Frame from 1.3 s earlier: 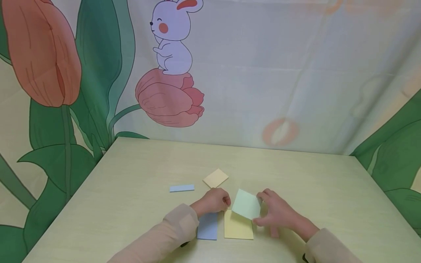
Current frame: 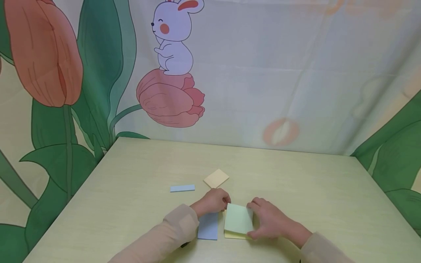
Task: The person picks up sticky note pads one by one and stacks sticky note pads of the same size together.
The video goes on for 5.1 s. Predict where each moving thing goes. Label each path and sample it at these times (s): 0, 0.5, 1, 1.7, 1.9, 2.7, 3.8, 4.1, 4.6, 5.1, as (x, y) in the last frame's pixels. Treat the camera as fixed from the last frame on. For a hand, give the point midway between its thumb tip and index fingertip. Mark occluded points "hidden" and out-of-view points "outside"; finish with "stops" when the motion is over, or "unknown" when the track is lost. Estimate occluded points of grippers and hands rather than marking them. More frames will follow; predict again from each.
left hand: (220, 197) (220, 198) (220, 197) (220, 199) (220, 199) (219, 198) (222, 207) (220, 212) (220, 215) (221, 216)
right hand: (239, 211) (237, 212) (237, 212) (236, 213) (236, 213) (239, 197) (244, 204) (244, 208) stops

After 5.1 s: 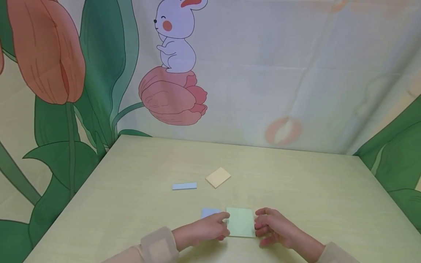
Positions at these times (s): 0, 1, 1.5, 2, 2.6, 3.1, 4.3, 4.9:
left hand: (223, 214) (222, 207) (220, 208) (222, 210) (226, 206) (221, 190) (209, 179) (208, 180)
right hand: (245, 208) (245, 200) (244, 203) (242, 204) (240, 199) (232, 189) (218, 188) (209, 202)

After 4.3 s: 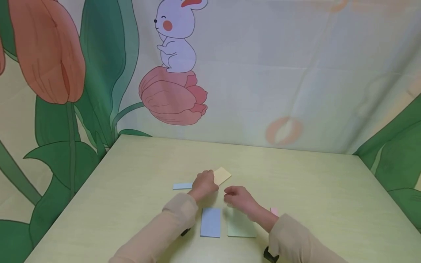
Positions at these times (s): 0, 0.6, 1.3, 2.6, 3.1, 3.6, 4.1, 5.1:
pale orange rectangular sticky note pad: (219, 177) (219, 177) (218, 177) (219, 183) (219, 187) (218, 191) (214, 197) (210, 211)
left hand: (209, 179) (208, 180) (209, 180) (209, 186) (209, 190) (207, 192) (203, 199) (201, 212)
right hand: (218, 188) (210, 202) (210, 203) (212, 197) (216, 194) (220, 191) (218, 193) (216, 203)

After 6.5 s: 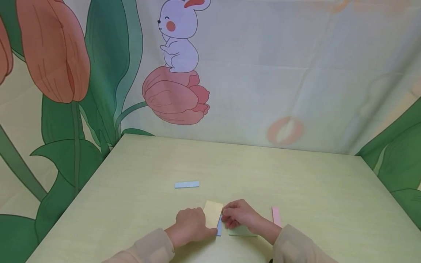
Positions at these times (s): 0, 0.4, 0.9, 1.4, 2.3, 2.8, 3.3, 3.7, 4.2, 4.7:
left hand: (204, 218) (203, 218) (201, 207) (201, 202) (201, 210) (203, 211) (203, 210) (199, 202) (199, 205) (200, 205)
right hand: (216, 204) (216, 205) (220, 196) (218, 195) (217, 197) (217, 200) (217, 201) (218, 204) stops

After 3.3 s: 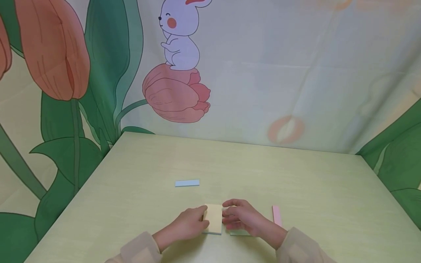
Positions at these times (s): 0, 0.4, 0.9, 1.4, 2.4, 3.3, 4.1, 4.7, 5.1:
left hand: (203, 208) (199, 200) (200, 203) (200, 204) (225, 200) (230, 200) (227, 206) (227, 207) (223, 203)
right hand: (218, 199) (219, 203) (217, 205) (219, 204) (239, 195) (241, 194) (245, 202) (246, 204) (249, 199)

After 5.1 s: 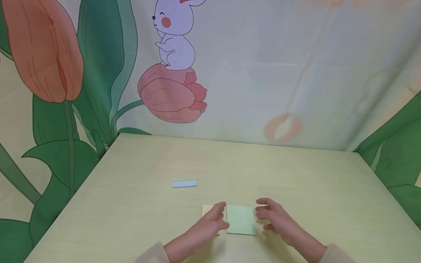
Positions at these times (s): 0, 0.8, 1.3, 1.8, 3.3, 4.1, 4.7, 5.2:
left hand: (221, 203) (205, 205) (196, 199) (182, 184) (173, 184) (175, 184) (177, 186) (180, 188)
right hand: (247, 199) (239, 204) (234, 205) (239, 203) (267, 200) stops

